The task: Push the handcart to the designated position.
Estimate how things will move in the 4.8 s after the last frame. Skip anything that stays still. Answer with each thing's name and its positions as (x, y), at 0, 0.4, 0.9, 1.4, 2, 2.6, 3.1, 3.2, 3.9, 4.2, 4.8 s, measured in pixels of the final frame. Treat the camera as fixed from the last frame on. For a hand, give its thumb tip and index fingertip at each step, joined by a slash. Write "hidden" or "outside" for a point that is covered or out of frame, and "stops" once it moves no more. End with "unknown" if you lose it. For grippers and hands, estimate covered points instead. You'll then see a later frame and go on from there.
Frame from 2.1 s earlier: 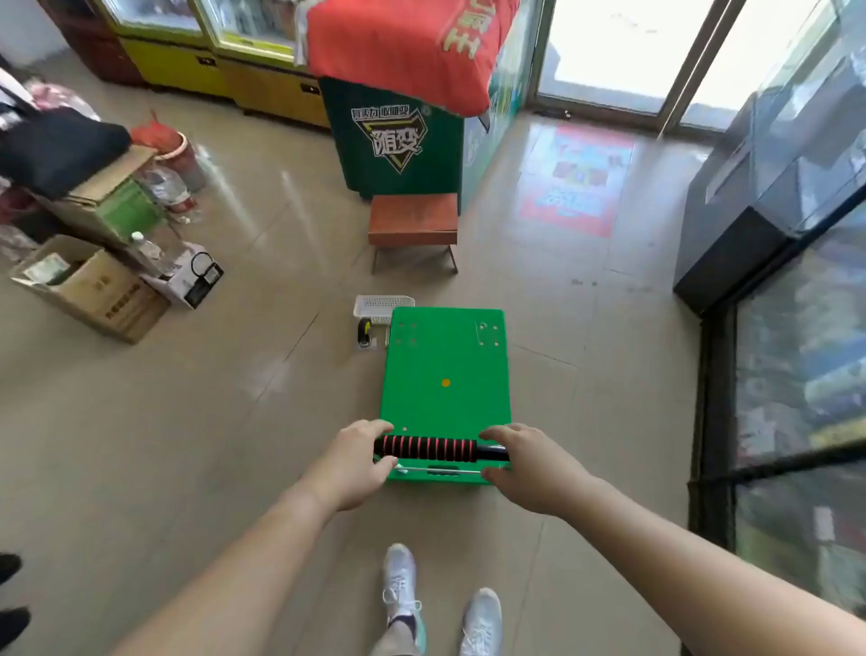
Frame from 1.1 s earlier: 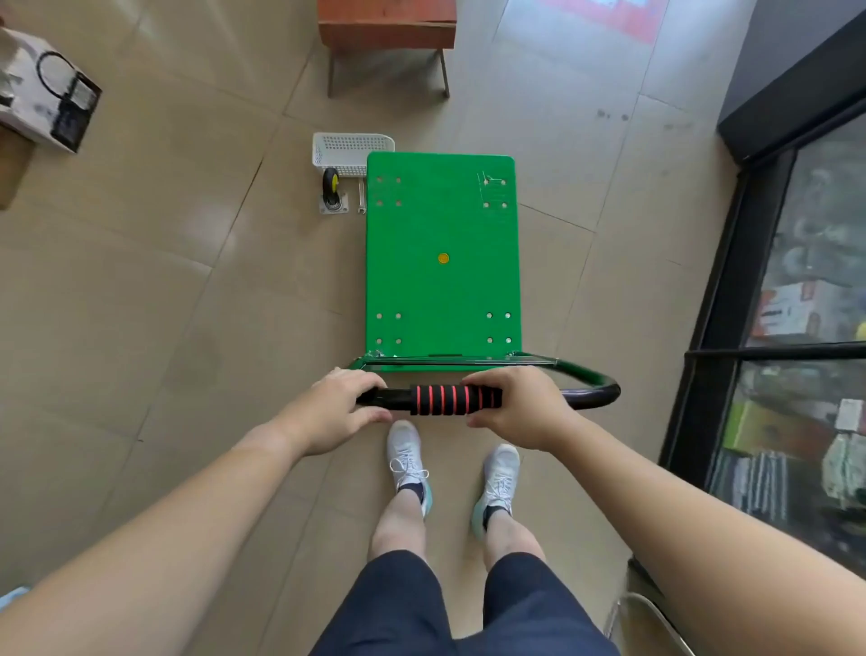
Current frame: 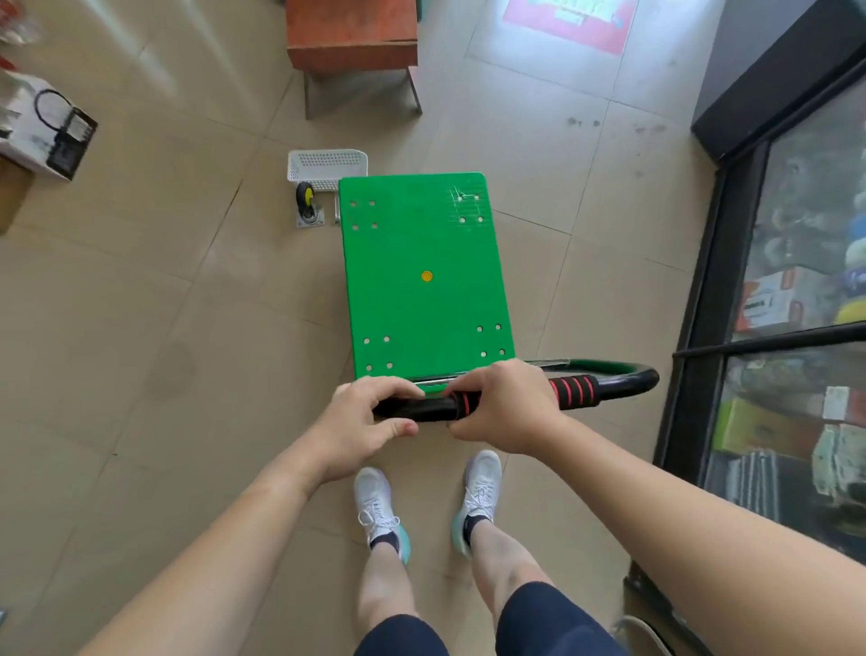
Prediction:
green platform handcart: (426, 277) (416, 284) (422, 285) (426, 289) (426, 291) (416, 296) (433, 292) (435, 289) (427, 285) (400, 283) (315, 285)
left hand: (419, 419)/(424, 390) (451, 415)/(444, 412) (451, 422)/(459, 385) (486, 419)/(496, 399) (454, 407)/(454, 393) (424, 404)/(424, 395) (406, 409)/(426, 397) (405, 403)/(426, 391) (423, 392)/(418, 392) (413, 398)/(406, 397) (363, 392)/(359, 390)
right hand: (451, 416)/(439, 387) (514, 424)/(507, 403) (524, 428)/(519, 413) (502, 420)/(500, 412) (549, 413)/(539, 396) (563, 449)/(564, 426) (550, 465)/(560, 456) (552, 453)/(552, 446) (516, 429)/(520, 422) (502, 441)/(502, 427) (453, 405)/(453, 394)

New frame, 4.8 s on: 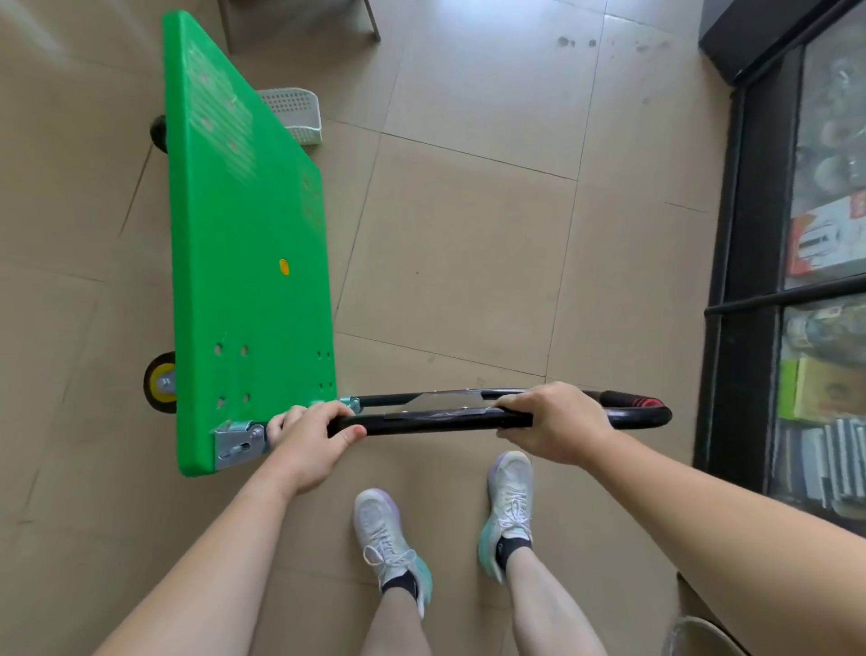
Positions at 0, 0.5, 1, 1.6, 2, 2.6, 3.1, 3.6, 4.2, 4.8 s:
green platform handcart: (265, 266) (297, 268) (305, 263) (309, 268) (330, 276) (113, 38) stops
left hand: (359, 417)/(353, 415) (413, 413)/(409, 405) (389, 427)/(399, 392) (369, 432)/(381, 415) (402, 434)/(414, 416) (395, 332)/(387, 290) unknown
right hand: (498, 425)/(494, 407) (552, 421)/(545, 409) (545, 426)/(539, 391) (506, 428)/(507, 427) (533, 437)/(543, 433) (484, 346)/(470, 294) unknown

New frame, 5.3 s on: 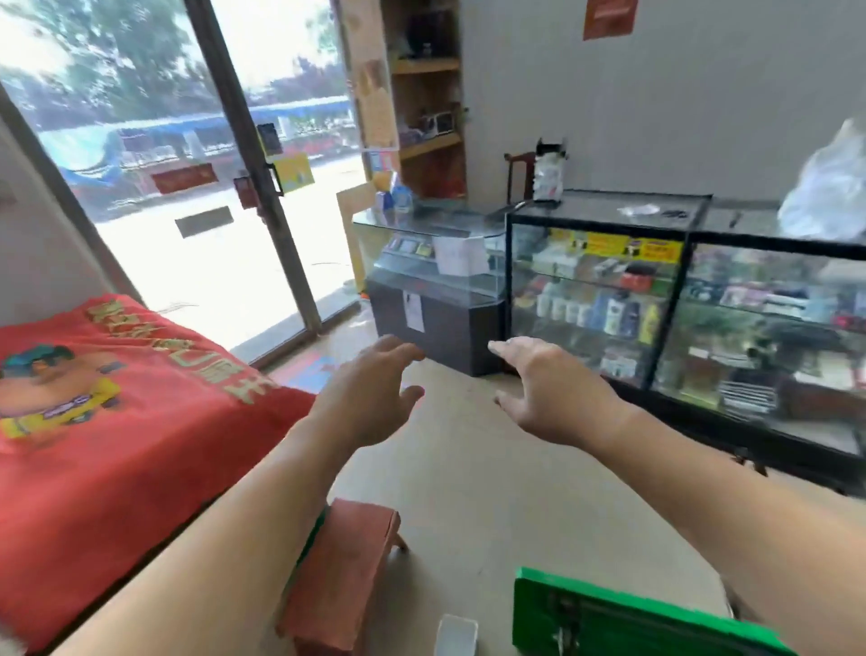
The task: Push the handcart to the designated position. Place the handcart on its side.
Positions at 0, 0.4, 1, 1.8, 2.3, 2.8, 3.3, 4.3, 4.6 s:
green platform handcart: (636, 625) (636, 625) (636, 625) (636, 625) (636, 625) (586, 575) (575, 565) (527, 532) (518, 524)
left hand: (425, 384)/(423, 349) (475, 343)/(480, 318) (623, 289)/(640, 268) (583, 497)/(603, 505) (593, 572)/(610, 575) (604, 607)/(642, 595) (597, 597)/(630, 588) (547, 560)/(572, 547) (537, 550)/(561, 540)
right hand: (496, 394)/(493, 336) (536, 353)/(542, 310) (653, 309)/(678, 275) (581, 527)/(612, 534) (546, 573)/(578, 590) (541, 566)/(577, 588) (530, 557)/(571, 580) (496, 530)/(536, 553) (487, 524)/(523, 542)

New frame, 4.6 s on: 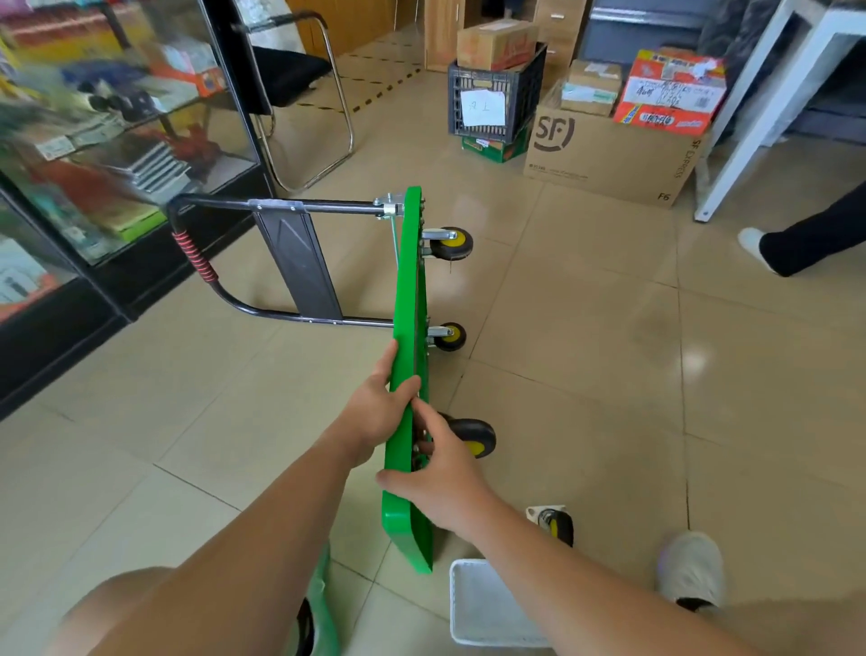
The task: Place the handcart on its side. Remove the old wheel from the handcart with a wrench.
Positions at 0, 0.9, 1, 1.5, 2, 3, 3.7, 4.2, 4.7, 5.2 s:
green platform handcart: (409, 358) (412, 373) (413, 372) (414, 372) (418, 377) (430, 378) (436, 372) (424, 363) (414, 358) (422, 349)
silver open-ended wrench: hidden hidden hidden hidden hidden (507, 532) (500, 463) (518, 398) (478, 400) (475, 381)
left hand: (416, 377)/(394, 337) (416, 398)/(397, 356) (416, 397)/(399, 355) (417, 449)/(411, 400) (416, 450)/(413, 399) (424, 442)/(428, 389) (432, 439)/(431, 386) (424, 438)/(421, 388) (430, 440)/(419, 386) (443, 467)/(434, 387)
right hand: (374, 479)/(408, 396) (382, 504)/(414, 417) (386, 503)/(413, 418) (417, 518)/(429, 444) (446, 517)/(450, 476) (510, 523)/(509, 528) (500, 453)/(502, 454) (514, 377)/(506, 376) (474, 406)/(461, 370) (463, 359)/(445, 359)

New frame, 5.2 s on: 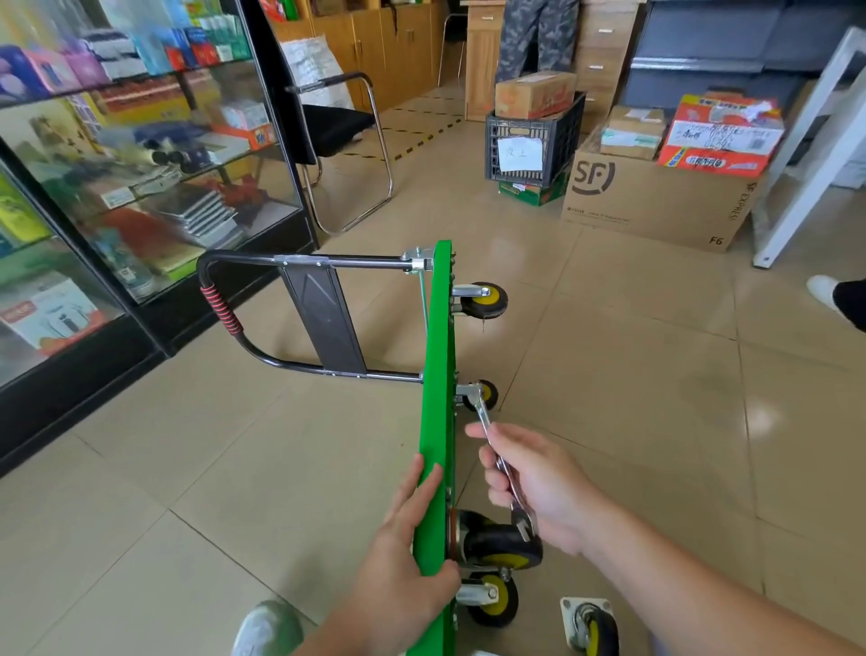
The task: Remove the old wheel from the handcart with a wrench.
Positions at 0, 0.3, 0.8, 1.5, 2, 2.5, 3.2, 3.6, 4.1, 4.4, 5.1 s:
silver open-ended wrench: (498, 460) (506, 445) (494, 430) (482, 429) (482, 430) (498, 426) (482, 421) (468, 422) (455, 434) stops
left hand: (455, 569)/(448, 468) (470, 562)/(442, 459) (461, 528)/(443, 459) (462, 523)/(448, 455) (460, 524)/(447, 456) (462, 525)/(447, 456) (449, 519)/(445, 458) (448, 524)/(444, 460) (445, 521)/(439, 457) (447, 519)/(441, 455) (440, 513)/(439, 456)
right hand: (483, 435)/(462, 434) (501, 420)/(476, 416) (482, 409)/(465, 397) (476, 404)/(460, 396) (478, 403)/(469, 397) (485, 394)/(471, 384) (478, 398)/(472, 387) (464, 396)/(456, 385) (443, 412)/(443, 391) (444, 407)/(440, 397) (436, 396)/(436, 405)

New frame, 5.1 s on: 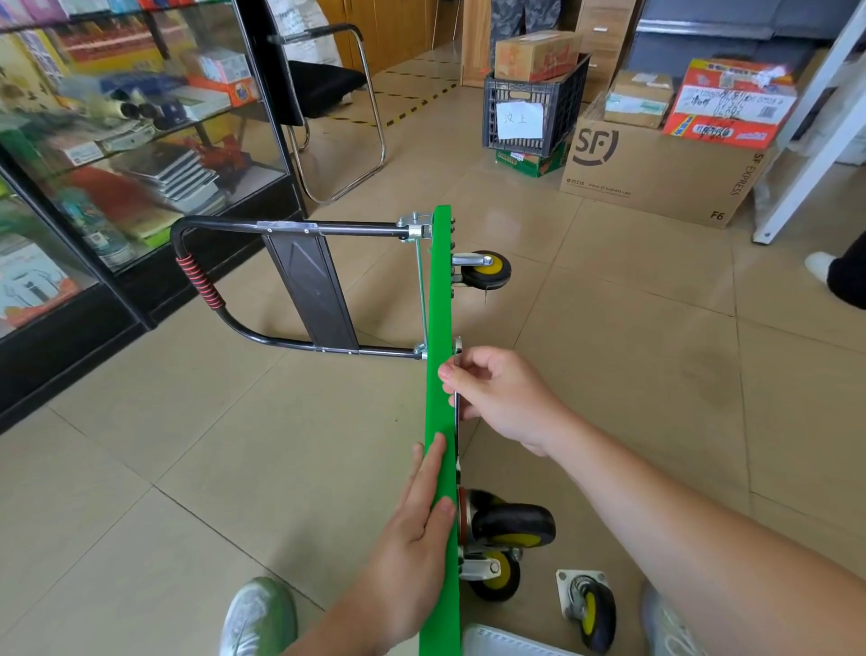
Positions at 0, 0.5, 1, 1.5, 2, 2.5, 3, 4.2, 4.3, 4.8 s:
silver open-ended wrench: (457, 408) (459, 409) (461, 413) (460, 417) (465, 424) (463, 450) (478, 399) (469, 411) stops
right hand: (440, 367)/(440, 376) (444, 373)/(437, 386) (446, 383)/(438, 388) (444, 388)/(437, 390) (453, 397)/(445, 394) (446, 452)/(437, 436) (473, 367)/(467, 364) (457, 378)/(453, 378) stops

